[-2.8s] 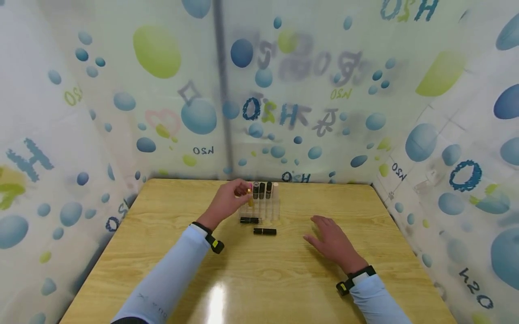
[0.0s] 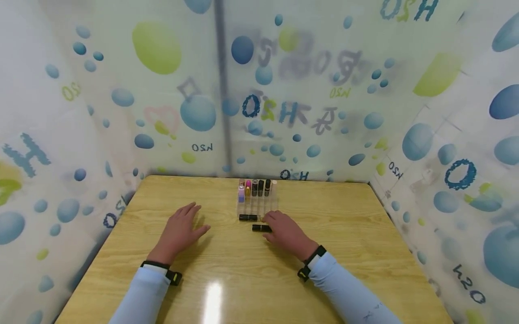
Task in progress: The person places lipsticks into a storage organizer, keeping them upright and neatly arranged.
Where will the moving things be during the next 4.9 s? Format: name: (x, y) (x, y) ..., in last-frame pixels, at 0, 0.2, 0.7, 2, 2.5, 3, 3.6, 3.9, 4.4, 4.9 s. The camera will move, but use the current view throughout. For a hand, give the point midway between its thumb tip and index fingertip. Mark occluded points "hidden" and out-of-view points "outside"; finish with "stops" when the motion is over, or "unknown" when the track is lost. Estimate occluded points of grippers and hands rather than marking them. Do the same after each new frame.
black lipstick with gold band: (261, 228) (257, 228) (256, 222) (254, 196) (254, 195) (254, 195) (254, 195) (254, 195) (254, 195) hidden
black lipstick: (248, 217) (248, 217) (248, 217) (248, 217) (248, 217) (248, 217) (248, 217) (250, 222) (252, 229) (255, 213)
left hand: (200, 216) (200, 217) (199, 219) (201, 219) (200, 217) (195, 216) (219, 223) (252, 226) (251, 231) (258, 211)
right hand: (259, 228) (251, 229) (249, 223) (248, 190) (267, 193) (318, 217) (318, 218) (320, 218) (324, 220) unknown

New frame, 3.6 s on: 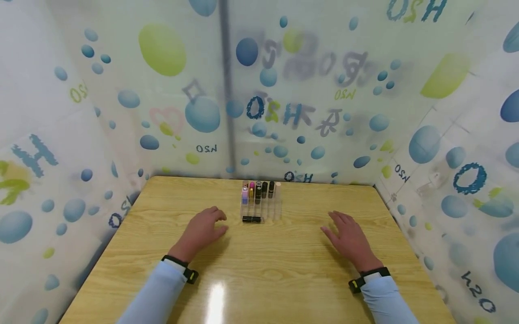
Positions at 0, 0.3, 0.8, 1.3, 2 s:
black lipstick: (251, 219) (253, 223) (255, 231) (258, 215) (265, 192)
left hand: (222, 224) (255, 228) (254, 233) (261, 213) (264, 188)

